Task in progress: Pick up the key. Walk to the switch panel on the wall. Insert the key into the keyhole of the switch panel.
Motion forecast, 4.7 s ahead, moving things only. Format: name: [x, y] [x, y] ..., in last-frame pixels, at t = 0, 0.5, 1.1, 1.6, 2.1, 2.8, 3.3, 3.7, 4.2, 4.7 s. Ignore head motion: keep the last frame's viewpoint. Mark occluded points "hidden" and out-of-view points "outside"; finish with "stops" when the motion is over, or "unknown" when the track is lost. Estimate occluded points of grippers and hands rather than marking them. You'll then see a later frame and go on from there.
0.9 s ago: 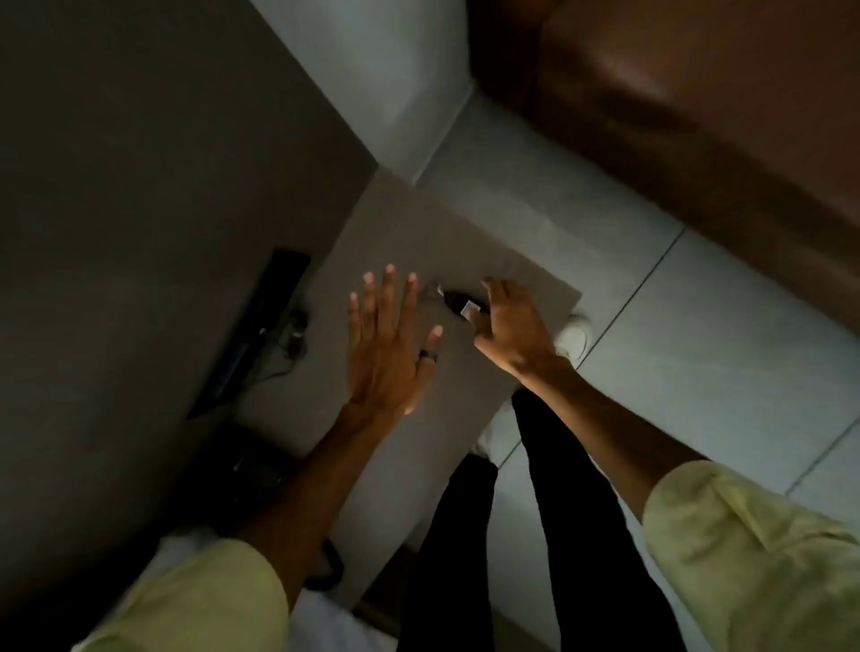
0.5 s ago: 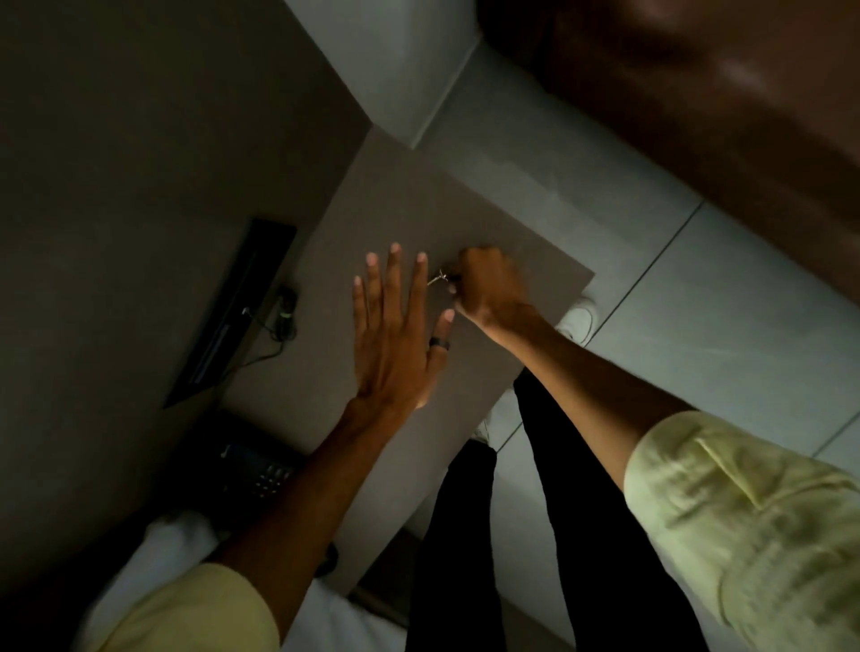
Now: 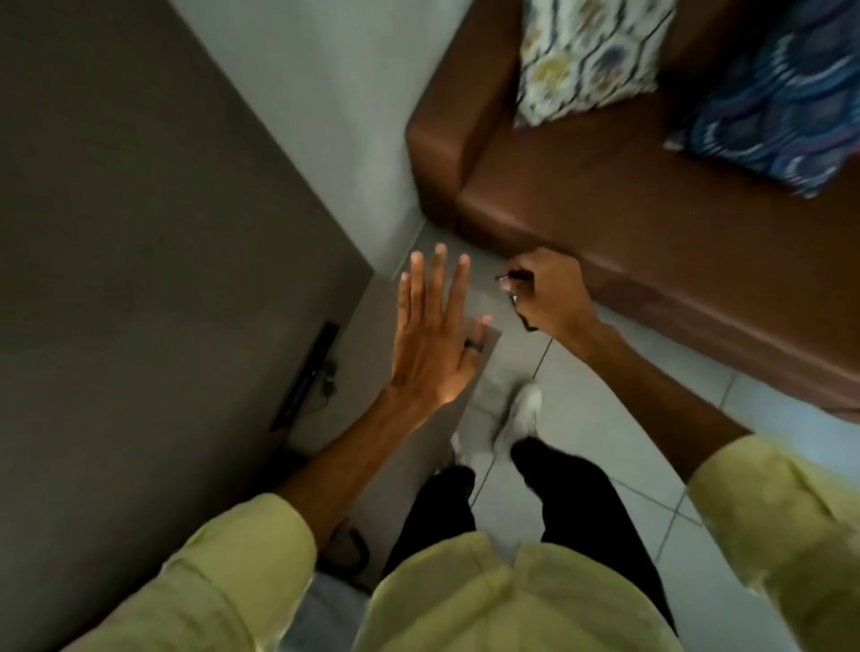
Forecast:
key with black tag: [517, 293] outside hidden hidden hidden hidden hidden hidden hidden hidden

